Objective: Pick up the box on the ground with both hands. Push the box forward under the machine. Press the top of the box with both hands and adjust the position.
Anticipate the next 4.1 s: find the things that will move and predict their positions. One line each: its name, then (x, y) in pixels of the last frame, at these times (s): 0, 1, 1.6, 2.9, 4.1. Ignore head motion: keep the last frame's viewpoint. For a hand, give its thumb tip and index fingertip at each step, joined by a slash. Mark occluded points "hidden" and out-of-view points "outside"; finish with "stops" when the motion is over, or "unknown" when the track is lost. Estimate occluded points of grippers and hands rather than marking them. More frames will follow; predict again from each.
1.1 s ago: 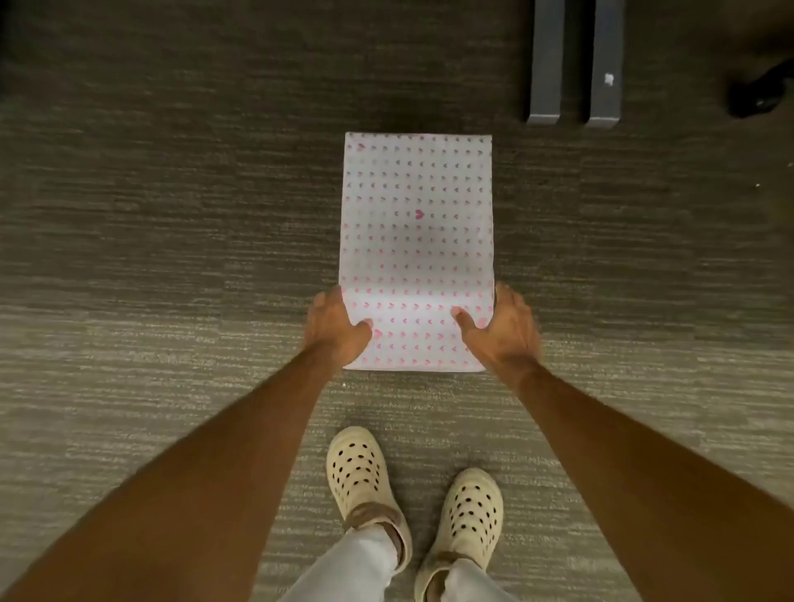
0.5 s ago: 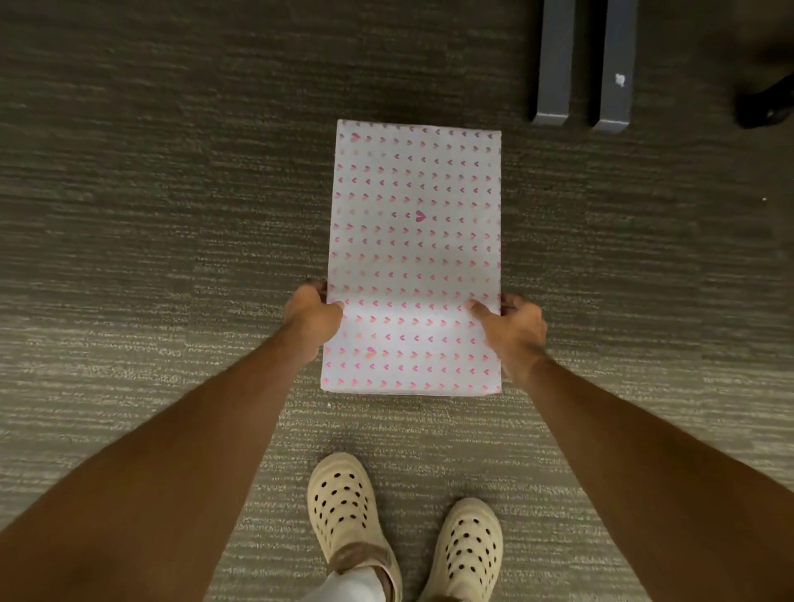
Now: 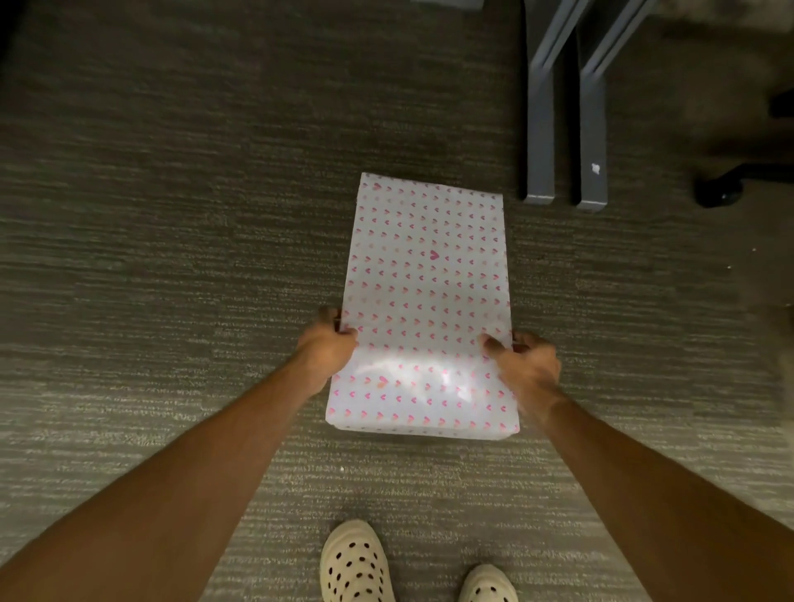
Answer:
white box with pink heart pattern: (427, 304) (433, 147) (432, 112) stops
left hand: (353, 323)/(350, 313) (368, 161)/(365, 157) (369, 117)/(368, 117) (429, 92)/(394, 13) (427, 113)/(397, 34)
right hand: (480, 332)/(495, 338) (483, 152)/(493, 158) (474, 116)/(490, 126) (450, 93)/(491, 28) (454, 103)/(500, 36)

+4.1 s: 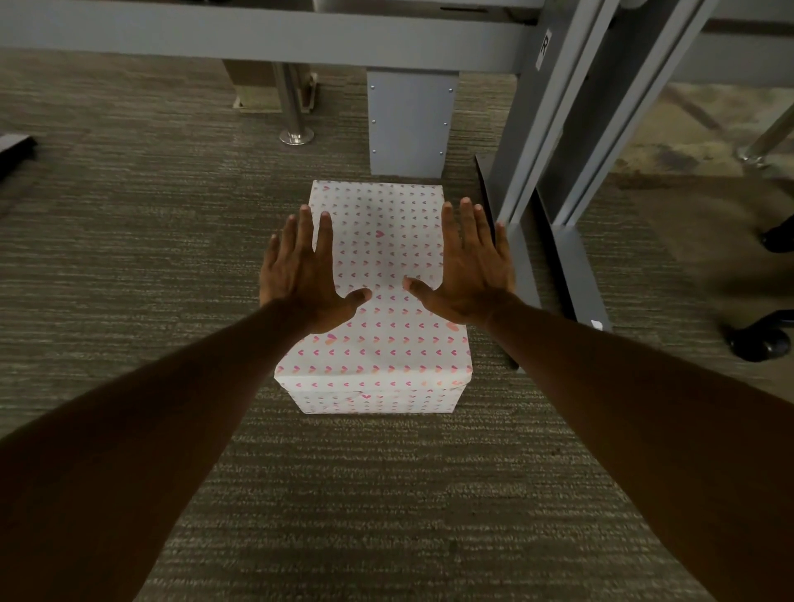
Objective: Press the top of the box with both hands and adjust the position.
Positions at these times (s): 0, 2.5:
white box with pink heart pattern: (376, 290) (454, 263)
left hand: (370, 289)/(324, 209) (420, 293)/(390, 239)
right hand: (403, 275)/(450, 203) (482, 276)/(516, 240)

